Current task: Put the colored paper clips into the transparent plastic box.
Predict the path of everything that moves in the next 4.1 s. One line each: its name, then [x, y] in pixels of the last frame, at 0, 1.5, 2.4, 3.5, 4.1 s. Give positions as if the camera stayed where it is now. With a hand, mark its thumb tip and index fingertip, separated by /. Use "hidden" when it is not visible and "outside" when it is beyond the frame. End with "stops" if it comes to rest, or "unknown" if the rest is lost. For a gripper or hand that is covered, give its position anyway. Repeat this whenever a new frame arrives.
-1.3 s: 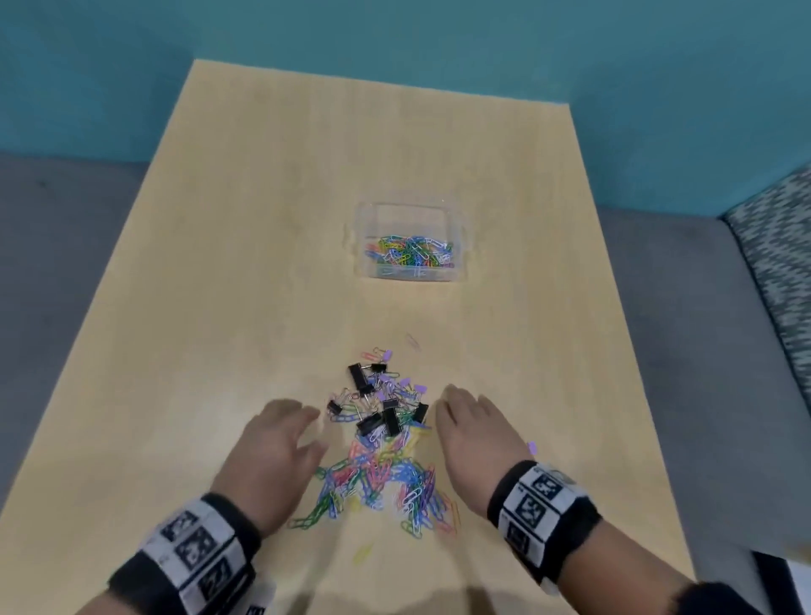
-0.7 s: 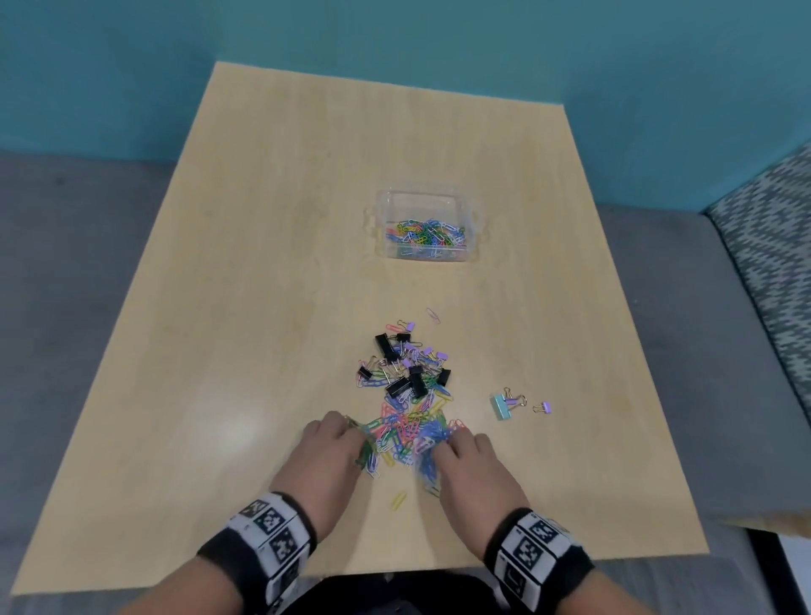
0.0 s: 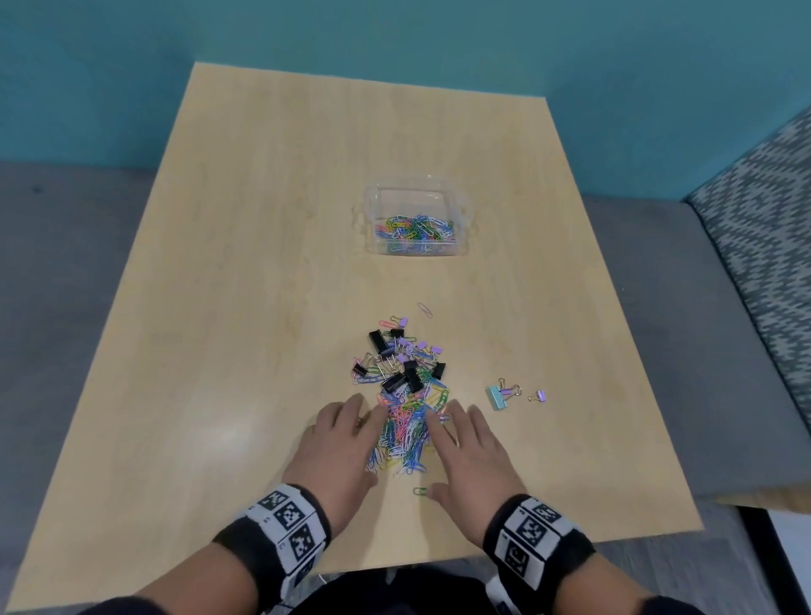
bunch of colored paper clips: [404, 435] [407, 393] [413, 404] [399, 421] [399, 412]
left hand: [373, 489]/[380, 412] [385, 378]/[395, 371] [381, 287]/[387, 279] [394, 468]/[380, 401] [358, 436]/[378, 423]
right hand: [426, 485]/[431, 408] [436, 381]/[433, 380] [465, 305]/[455, 292] [400, 462]/[416, 393] [449, 420]/[420, 402]

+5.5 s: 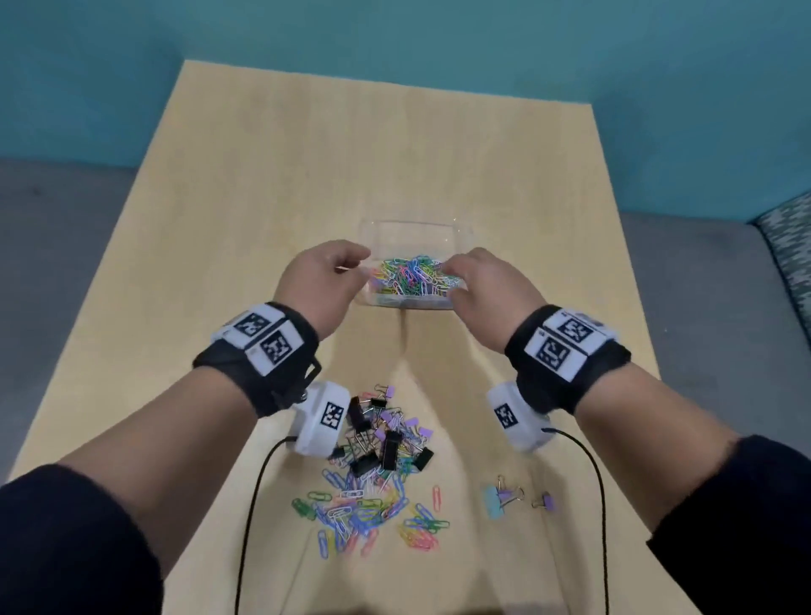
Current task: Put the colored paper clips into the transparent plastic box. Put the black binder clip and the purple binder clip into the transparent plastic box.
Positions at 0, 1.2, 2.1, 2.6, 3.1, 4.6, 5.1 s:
bunch of colored paper clips: [365, 514] [360, 536] [366, 495] [370, 530] [370, 534] [366, 515] [366, 533]
left hand: [367, 271]/[371, 259] [310, 590]/[318, 551] [337, 539]/[359, 508] [315, 557]/[338, 539] [353, 485]/[348, 485] [326, 541]/[336, 497] [339, 521]/[353, 487]
right hand: [455, 288]/[444, 276] outside/[432, 581] [412, 539]/[382, 510] [406, 528]/[389, 515] [417, 504]/[417, 497] [408, 542]/[398, 506] [388, 523]/[379, 467]

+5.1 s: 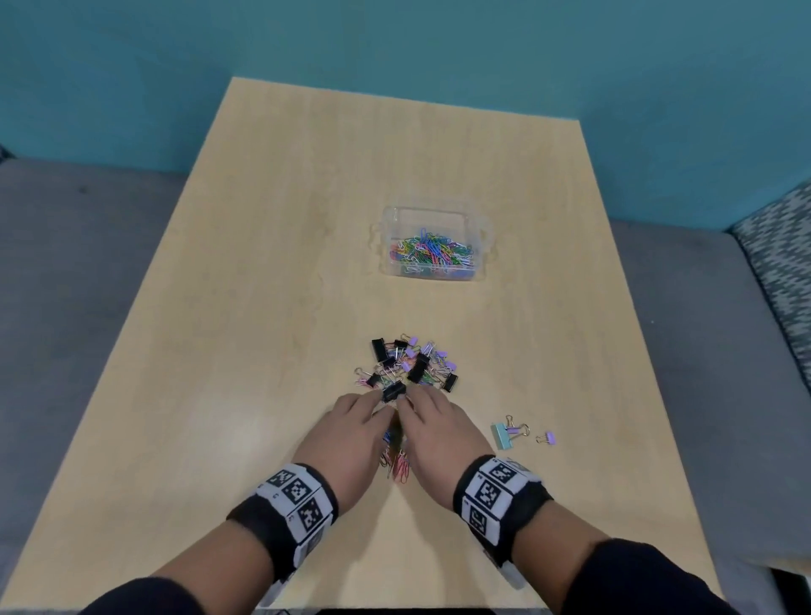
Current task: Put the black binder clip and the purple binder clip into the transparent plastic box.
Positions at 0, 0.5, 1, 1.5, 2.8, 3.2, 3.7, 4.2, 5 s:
bunch of colored paper clips: [397, 450] [395, 463] [391, 449] [391, 449] [368, 451] [396, 465] [398, 442] stops
large black binder clip: [417, 369] [417, 369] [417, 369] [417, 369] [417, 369] [417, 369] [417, 369] [417, 369] [445, 365]
small black binder clip: [373, 379] [373, 379] [373, 379] [366, 380] [362, 374] [352, 373] stops
small black binder clip: [400, 344] [400, 344] [400, 344] [400, 344] [400, 344] [400, 344] [400, 344] [400, 344] [383, 351]
left hand: [372, 444]/[383, 419] [369, 450]/[382, 431] [366, 441]/[368, 421] [346, 408]/[350, 398] [330, 425]/[353, 383] [369, 434]/[388, 405] [364, 385]/[377, 373] [367, 373]/[369, 369] [378, 354]/[390, 343]
right hand: [413, 448]/[405, 404] [415, 473]/[403, 433] [421, 441]/[410, 413] [423, 435]/[421, 425] [416, 492]/[393, 447] [422, 443]/[411, 402] [421, 465]/[391, 445] [427, 427]/[408, 405] [423, 385]/[423, 374]

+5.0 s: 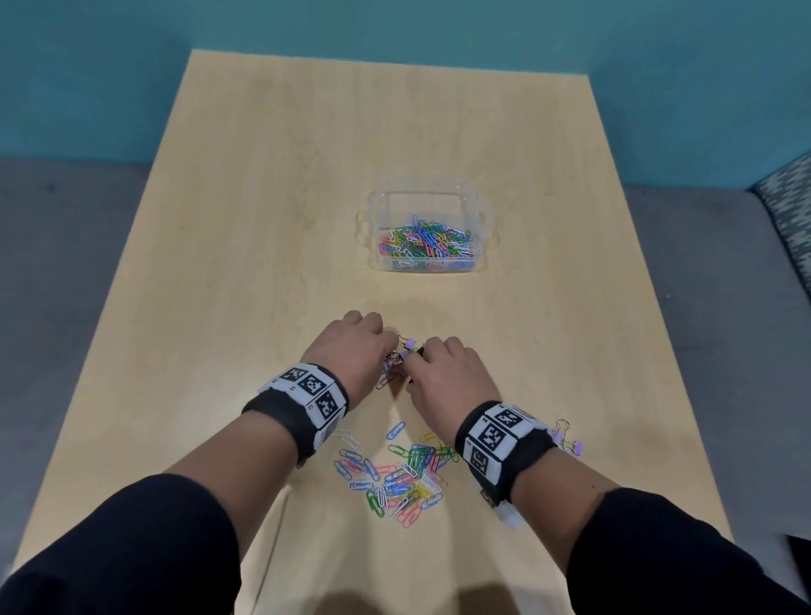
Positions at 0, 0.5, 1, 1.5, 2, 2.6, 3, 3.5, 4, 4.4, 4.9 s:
bunch of colored paper clips: [395, 478] [395, 478] [395, 478] [395, 478] [395, 478] [395, 478] [395, 478] [411, 481] [417, 482] [405, 482] [406, 481]
large black binder clip: [441, 375] [467, 377] [495, 389] stops
small black binder clip: [375, 360] [365, 366] [348, 369] [355, 365] [329, 343] stops
small black binder clip: [500, 381] [500, 381] [500, 381] [500, 381] [500, 381] [500, 381] [500, 381] [500, 381] [521, 364] stops
left hand: [371, 362]/[384, 349] [350, 377]/[358, 369] [343, 351]/[331, 354] [354, 365]/[348, 355] [318, 363]/[314, 338] [361, 415]/[385, 388] [367, 410]/[390, 382] [368, 461]/[383, 409] [413, 430]/[411, 405] [393, 407]/[396, 386] [376, 431]/[390, 393]
right hand: [422, 395]/[421, 383] [437, 433]/[417, 392] [388, 409]/[378, 358] [388, 431]/[383, 383] [349, 442]/[356, 379] [433, 440]/[425, 390] [432, 429]/[414, 377] [434, 463]/[434, 408] [451, 453]/[454, 400] [425, 429]/[428, 384] [429, 439]/[425, 393]

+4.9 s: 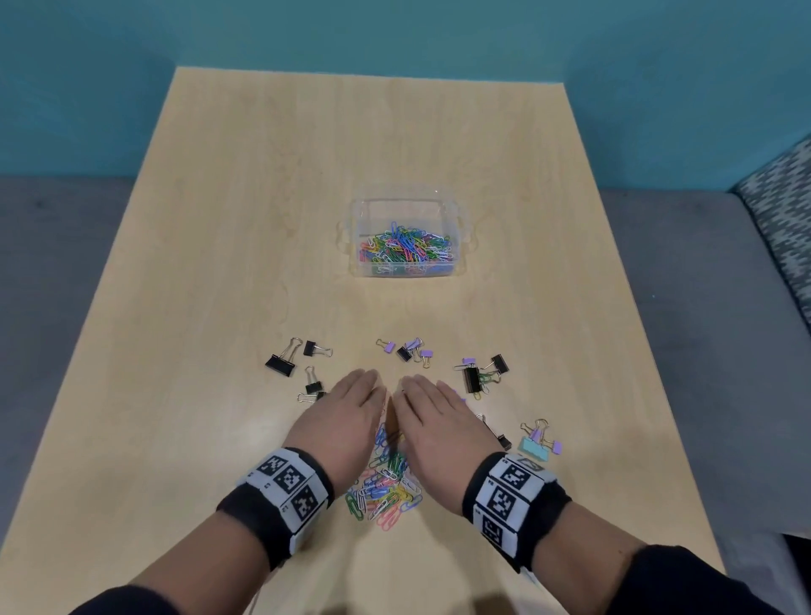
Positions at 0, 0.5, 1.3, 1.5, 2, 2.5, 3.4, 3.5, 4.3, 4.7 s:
large black binder clip: [473, 379] [473, 379] [470, 372] [470, 371] [390, 368] [368, 364] [358, 366] stops
left hand: [356, 435]/[370, 397] [349, 498]/[362, 460] [449, 390]/[460, 359] [446, 376]/[456, 368] [373, 361]/[373, 358] [373, 387]/[374, 373] [340, 511]/[349, 488] [344, 527]/[356, 498] [349, 556]/[330, 465] [368, 512]/[371, 446]
right hand: [407, 441]/[404, 396] [423, 445]/[423, 409] [497, 452]/[475, 422] [490, 461]/[472, 419] [467, 427]/[453, 390] [427, 439]/[430, 391] [433, 468]/[448, 427] [444, 461]/[459, 422] [423, 532]/[419, 451] [405, 498]/[390, 437]

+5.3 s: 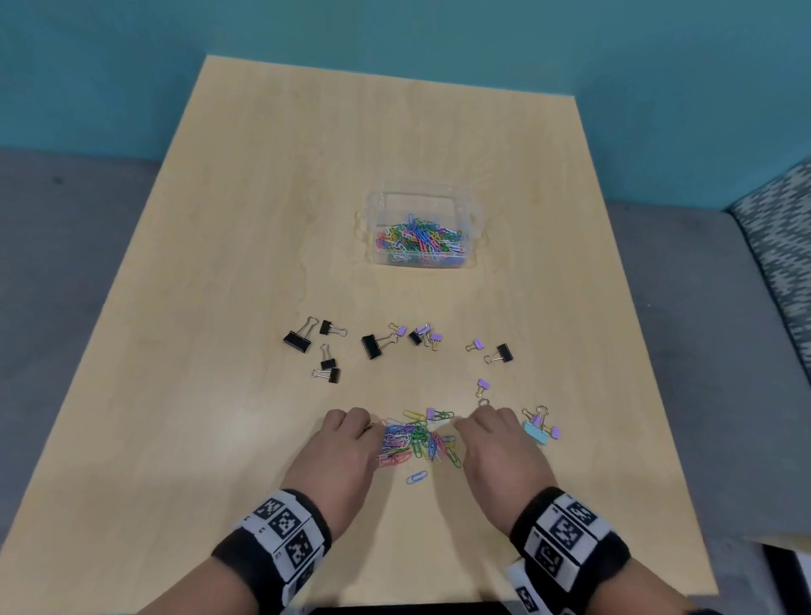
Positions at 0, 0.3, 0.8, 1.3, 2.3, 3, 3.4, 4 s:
bunch of colored paper clips: [413, 440] [413, 440] [413, 440] [413, 440] [394, 438] [400, 373] [419, 215] [420, 238]
small purple binder clip: [431, 413] [432, 413] [468, 397] stops
left hand: [364, 468]/[375, 441] [365, 470]/[375, 441] [367, 473]/[376, 439] [362, 477]/[369, 436] [352, 474]/[370, 461] [392, 372]/[373, 378] [408, 206]/[401, 213] [321, 557]/[320, 549]
right hand: [477, 457]/[459, 442] [475, 472]/[448, 421] [473, 489]/[457, 461] [472, 461]/[463, 411] [441, 452]/[411, 427] [430, 386]/[438, 382] [439, 228]/[445, 221] [484, 550]/[486, 544]

